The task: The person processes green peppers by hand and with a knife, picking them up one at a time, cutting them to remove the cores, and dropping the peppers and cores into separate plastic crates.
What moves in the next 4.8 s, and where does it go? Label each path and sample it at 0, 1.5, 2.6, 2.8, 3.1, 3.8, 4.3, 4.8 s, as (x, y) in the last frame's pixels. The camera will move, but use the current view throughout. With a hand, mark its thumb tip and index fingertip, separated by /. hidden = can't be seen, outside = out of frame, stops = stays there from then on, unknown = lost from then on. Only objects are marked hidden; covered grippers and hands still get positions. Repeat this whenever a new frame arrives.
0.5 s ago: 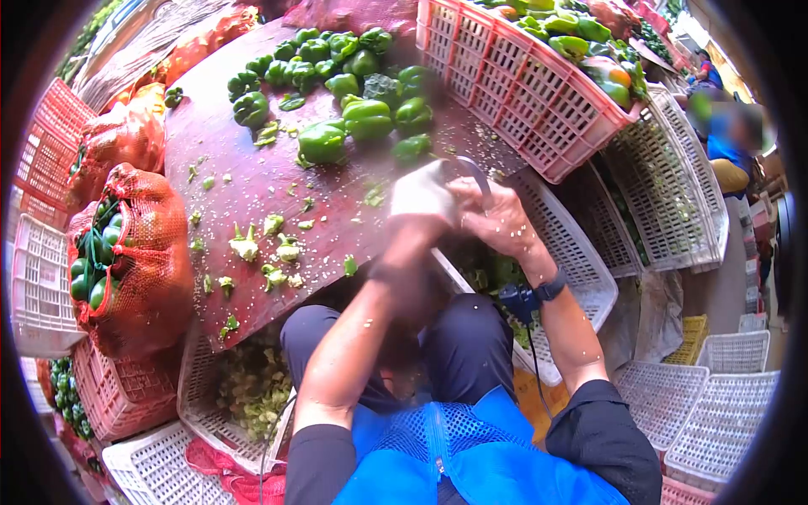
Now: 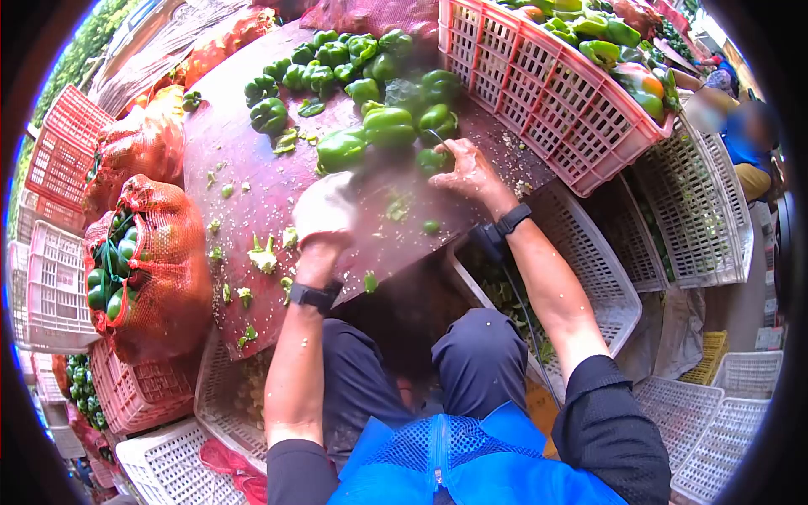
small curved knife: (439, 140) (549, 209) (572, 201) (575, 200) (576, 201) (540, 239) (551, 252) (561, 267)
small green bell pepper: (433, 160) (527, 218) (545, 216) (551, 213) (551, 207) hidden hidden hidden
left hand: (342, 190)/(348, 180) (508, 191)/(499, 183) (541, 220)/(534, 196) (541, 223)/(540, 195) (530, 200)/(521, 183) (267, 185)/(269, 172) (277, 180)/(278, 170) (327, 144)/(331, 135)
right hand: (435, 181)/(441, 149) (518, 233)/(515, 228) (537, 226)/(532, 213) (536, 218)/(537, 207) (535, 205)/(539, 195) (528, 261)/(535, 247) (525, 270)/(532, 256) (545, 286)/(558, 272)

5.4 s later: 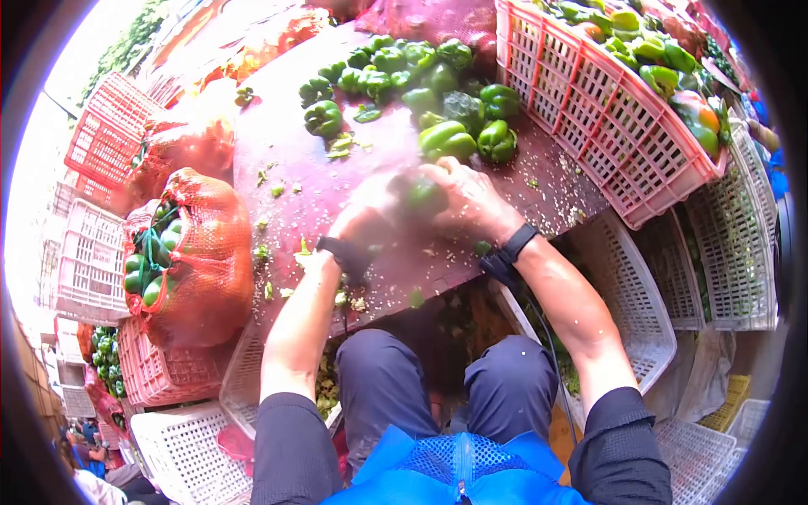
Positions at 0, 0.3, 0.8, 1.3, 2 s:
small curved knife: (542, 220) (474, 155) (479, 169) (546, 189) hidden
large green bell pepper: (423, 198) (442, 177) (454, 205) (502, 206) (594, 268)
left hand: (400, 210)/(410, 182) (432, 193)/(438, 163) (447, 188)/(434, 169) (481, 187)/(469, 168) (595, 248)/(592, 238)
right hand: (441, 216)/(430, 164) (451, 179)/(442, 170) (460, 182)/(451, 179) (525, 238)/(507, 214) (617, 264)/(588, 263)

